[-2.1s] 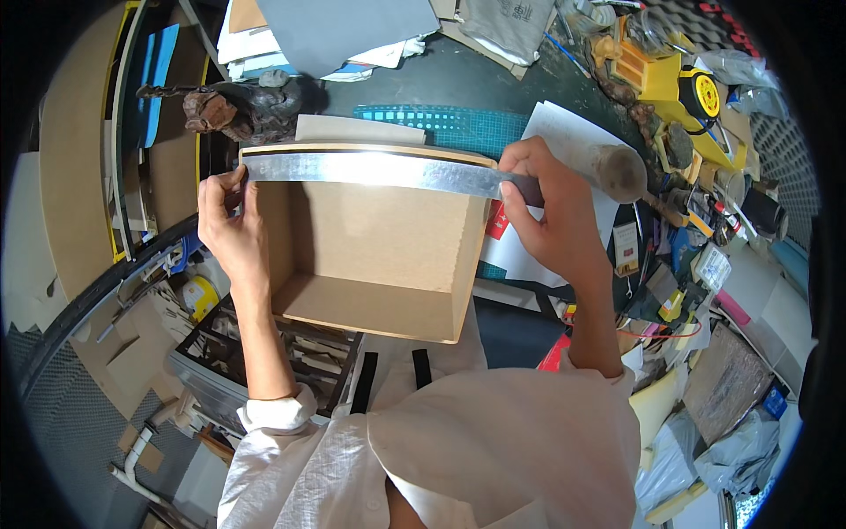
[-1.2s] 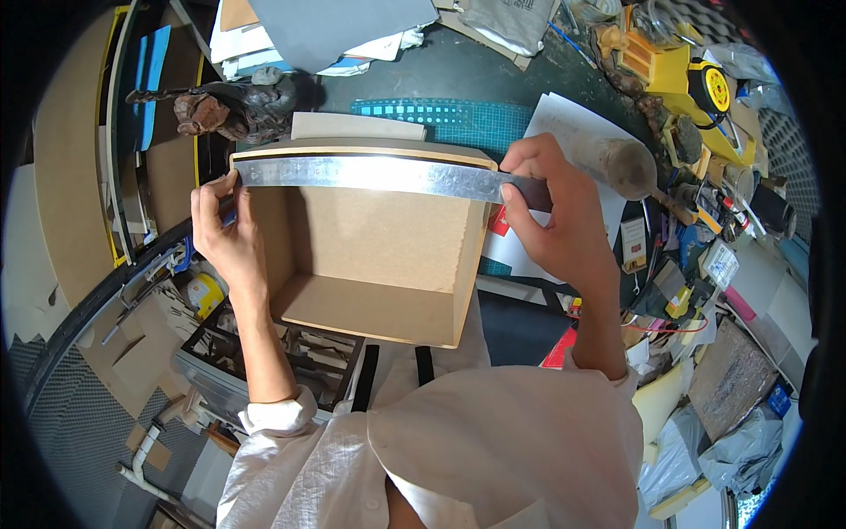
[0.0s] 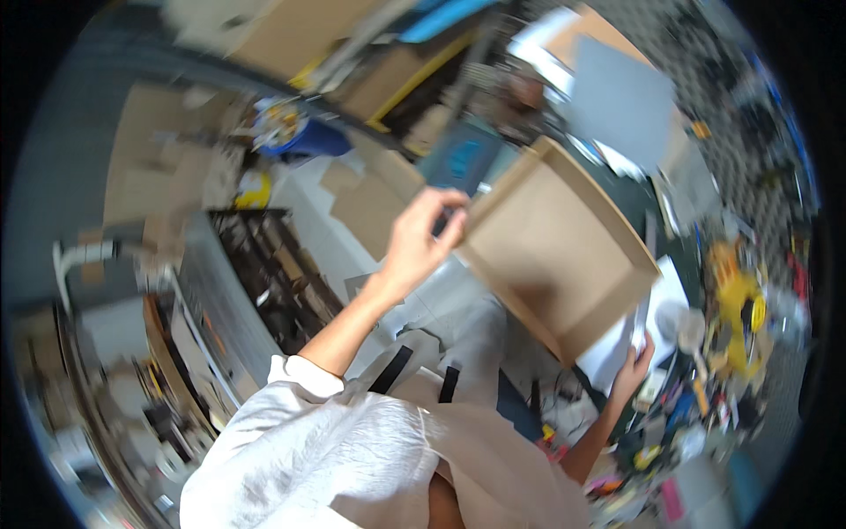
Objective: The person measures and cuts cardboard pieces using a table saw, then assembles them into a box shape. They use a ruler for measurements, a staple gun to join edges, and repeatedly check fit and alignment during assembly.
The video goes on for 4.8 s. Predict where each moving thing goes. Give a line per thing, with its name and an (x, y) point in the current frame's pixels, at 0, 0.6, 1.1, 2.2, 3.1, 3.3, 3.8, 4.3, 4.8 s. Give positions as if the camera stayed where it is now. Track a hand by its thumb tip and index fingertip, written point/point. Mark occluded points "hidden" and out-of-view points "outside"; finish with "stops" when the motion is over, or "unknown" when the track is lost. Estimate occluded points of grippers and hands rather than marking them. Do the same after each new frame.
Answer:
open cardboard box: (558, 251) (592, 196) hidden hidden hidden hidden hidden hidden hidden
aluminium saw fence with measuring scale: hidden (220, 376) (220, 376) (245, 386) (238, 392) (243, 395) (247, 398) stops
left hand: (464, 217)/(461, 202) (309, 363)/(310, 358) (275, 406)/(273, 405) (244, 396)/(231, 393) (243, 401)/(240, 393) stops
right hand: (634, 345)/(648, 332) (509, 318)/(510, 320) (305, 289)/(311, 289) (276, 422)/(282, 410) (273, 427)/(280, 417) (267, 430)/(275, 418) stops

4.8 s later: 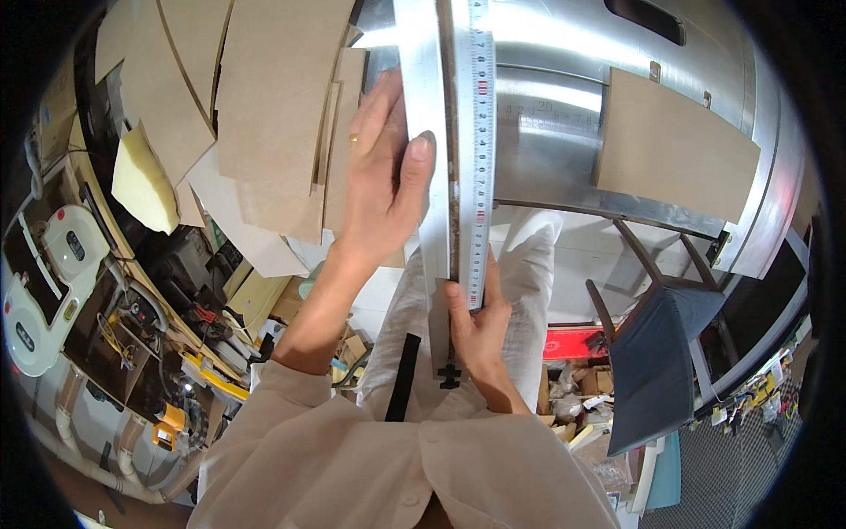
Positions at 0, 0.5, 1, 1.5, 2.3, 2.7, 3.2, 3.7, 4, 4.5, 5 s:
aluminium saw fence with measuring scale: (453, 132) (448, 132) (444, 134) (438, 139) (440, 142) (441, 143) (438, 143) (443, 103) hidden hidden hidden
rectangular cardboard panel: (678, 145) (678, 145) (678, 145) (678, 145) (678, 145) (678, 145) (678, 145) (678, 145) (686, 158) outside outside
left hand: (427, 140)/(418, 88) (430, 147)/(410, 85) (426, 152)/(401, 87) (424, 150)/(400, 92) (424, 150)/(404, 90) (426, 147)/(405, 89) (424, 148)/(405, 94) (456, 158)/(440, 105) (673, 204)/(682, 137) (565, 19)/outside outside
right hand: (442, 282)/(489, 236) (438, 282)/(486, 234) (433, 285)/(483, 236) (433, 285)/(482, 234) (434, 284)/(485, 231) (437, 280)/(474, 240) (436, 280)/(471, 247) (468, 280)/(500, 247) (721, 256)/(723, 242) (758, 180)/(766, 178) (754, 182)/(762, 181)

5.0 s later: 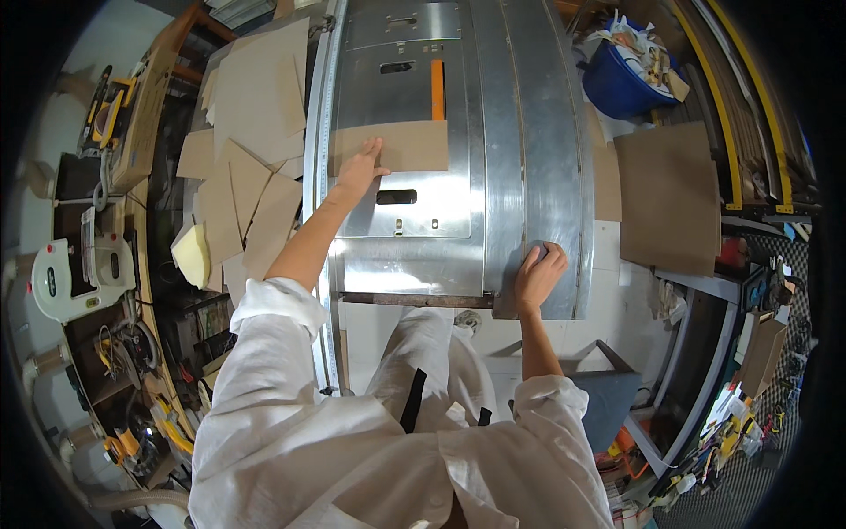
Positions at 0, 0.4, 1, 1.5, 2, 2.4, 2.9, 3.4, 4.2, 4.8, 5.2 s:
open cardboard box: hidden hidden hidden hidden hidden hidden (761, 354) (761, 354) (773, 362) (751, 370) (758, 366)
rectangular cardboard panel: (390, 147) (391, 133) (390, 113) (388, 87) (390, 61) (392, 60) (418, 7) (683, 275) (790, 292) (764, 338) (767, 313)
left hand: (388, 172)/(378, 139) (388, 157)/(379, 125) (386, 134)/(377, 105) (383, 109)/(375, 81) (385, 84)/(377, 57) (381, 81)/(379, 58) (398, 5)/outside (704, 274)/(690, 271) (789, 317)/(790, 305) (764, 331)/(770, 332) (763, 312)/(774, 304)
right hand: (538, 250)/(548, 245) (536, 250)/(548, 245) (534, 251)/(546, 246) (531, 252)/(544, 246) (531, 256)/(545, 248) (528, 257)/(542, 250) (637, 295)/(642, 298) (756, 378)/(734, 369) (755, 378)/(751, 371) (734, 401)/(726, 396) (731, 406)/(726, 391)

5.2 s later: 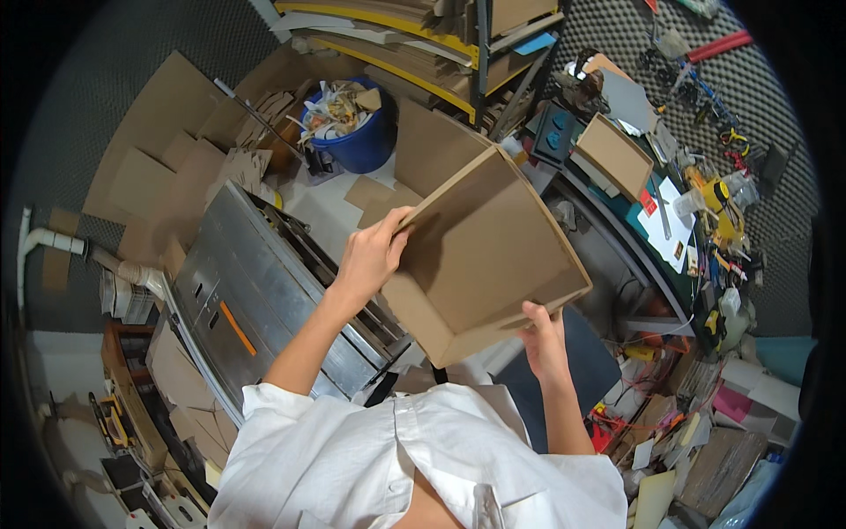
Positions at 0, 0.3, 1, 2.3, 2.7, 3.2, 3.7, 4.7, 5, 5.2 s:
open cardboard box: (484, 254) (473, 262) (535, 221) hidden hidden hidden hidden hidden hidden hidden
rectangular cardboard panel: (452, 201) (429, 209) (507, 177) hidden hidden hidden hidden hidden hidden hidden
rectangular cardboard panel: hidden hidden hidden (236, 428) (236, 430) (277, 394) (267, 381) (239, 348) (233, 340) (230, 336)
left hand: (407, 234)/(409, 210) (385, 254)/(385, 225) (450, 201)/(449, 172) (254, 443)/(239, 450) (252, 438)/(232, 440) (284, 409)/(265, 385) (281, 391)/(263, 379) (246, 361)/(234, 347) (240, 353)/(229, 340) (235, 348)/(225, 336)
right hand: (528, 303)/(538, 284) (529, 321)/(537, 294) (586, 248)/(571, 251) (463, 245)/(463, 256) (354, 381)/(367, 376) (363, 408)/(368, 402) (340, 351)/(345, 338) stops

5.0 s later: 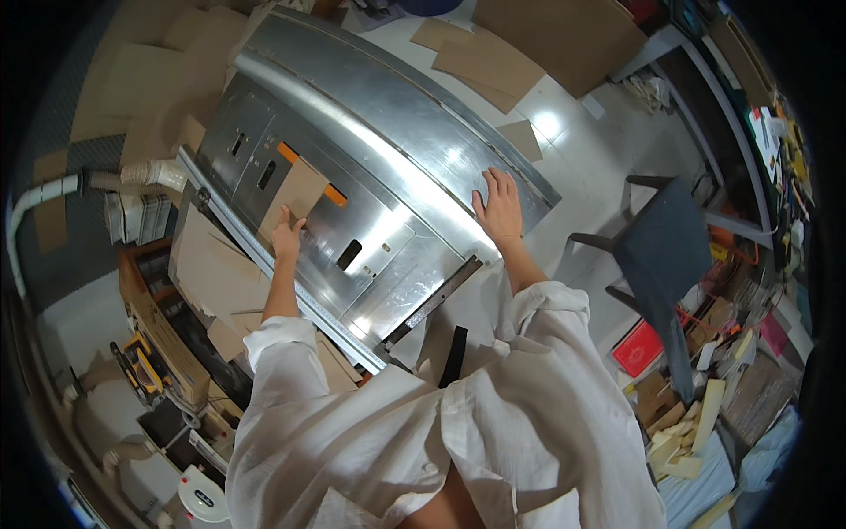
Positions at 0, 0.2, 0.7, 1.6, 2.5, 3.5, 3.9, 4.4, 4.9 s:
rectangular cardboard panel: hidden hidden hidden hidden (745, 53) (745, 151) (761, 157) (761, 134) hidden
rectangular cardboard panel: (292, 202) (287, 198) (271, 184) (238, 176) (618, 69) (791, 180) (766, 191) (766, 166) hidden
left hand: (304, 219)/(286, 205) (296, 213)/(280, 201) (281, 197)/(265, 186) (233, 183)/(229, 177) (613, 64)/(586, 55) (780, 196)/(775, 182) (759, 184)/(762, 151) (755, 130)/(760, 124) unknown
right hand: (477, 192)/(488, 173) (477, 193)/(487, 174) (477, 193)/(488, 174) (477, 197)/(489, 178) (750, 71)/(732, 74) (781, 202)/(773, 207) (784, 203)/(775, 209) (780, 187)/(772, 204) unknown

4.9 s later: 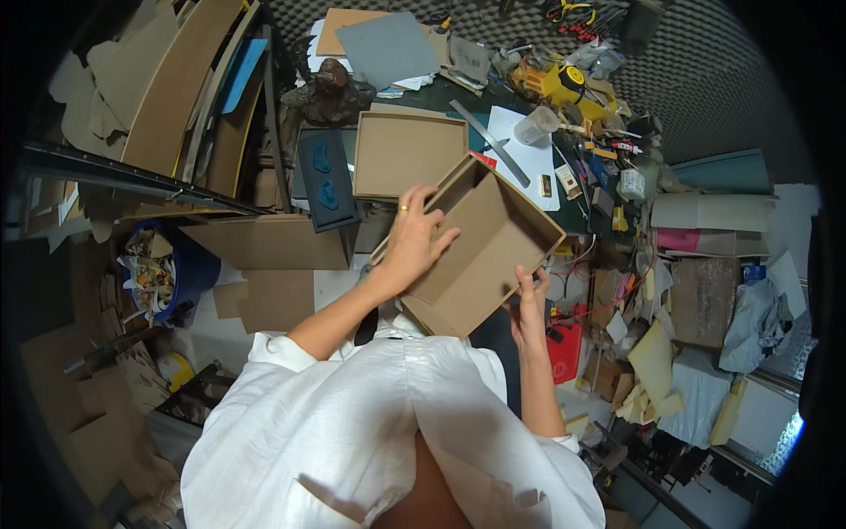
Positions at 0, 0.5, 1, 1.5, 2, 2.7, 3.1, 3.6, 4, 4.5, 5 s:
open cardboard box: (476, 247) (430, 210) (410, 153) (416, 150) (422, 150) (418, 159) (414, 166) (410, 174) (407, 182) (417, 164) (423, 110)
steel ruler: (490, 142) (490, 142) (477, 143) (484, 125) (438, 121) (432, 124) (431, 125) (431, 125) (431, 125) (484, 124) hidden
rectangular cardboard panel: (443, 198) (383, 186) hidden hidden hidden hidden hidden hidden hidden hidden hidden
rectangular cardboard panel: (453, 208) (390, 195) hidden hidden hidden hidden hidden hidden hidden hidden hidden
left hand: (454, 233)/(439, 224) (382, 195)/(374, 186) (366, 150)/(353, 152) (373, 134)/(355, 117) (374, 116)/(373, 102) (363, 118)/(365, 106) (362, 118)/(363, 106) (362, 117)/(363, 106) (362, 117)/(362, 105) (370, 153)/(361, 124) (371, 416)/(363, 413)
right hand: (520, 266)/(533, 265) (490, 200)/(510, 192) (502, 172)/(512, 167) (536, 145)/(533, 143) (491, 117)/(490, 112) (493, 118)/(482, 111) (493, 118)/(482, 113) (493, 116)/(482, 113) (494, 116)/(482, 112) (522, 154)/(520, 147) (474, 219)/(476, 219)

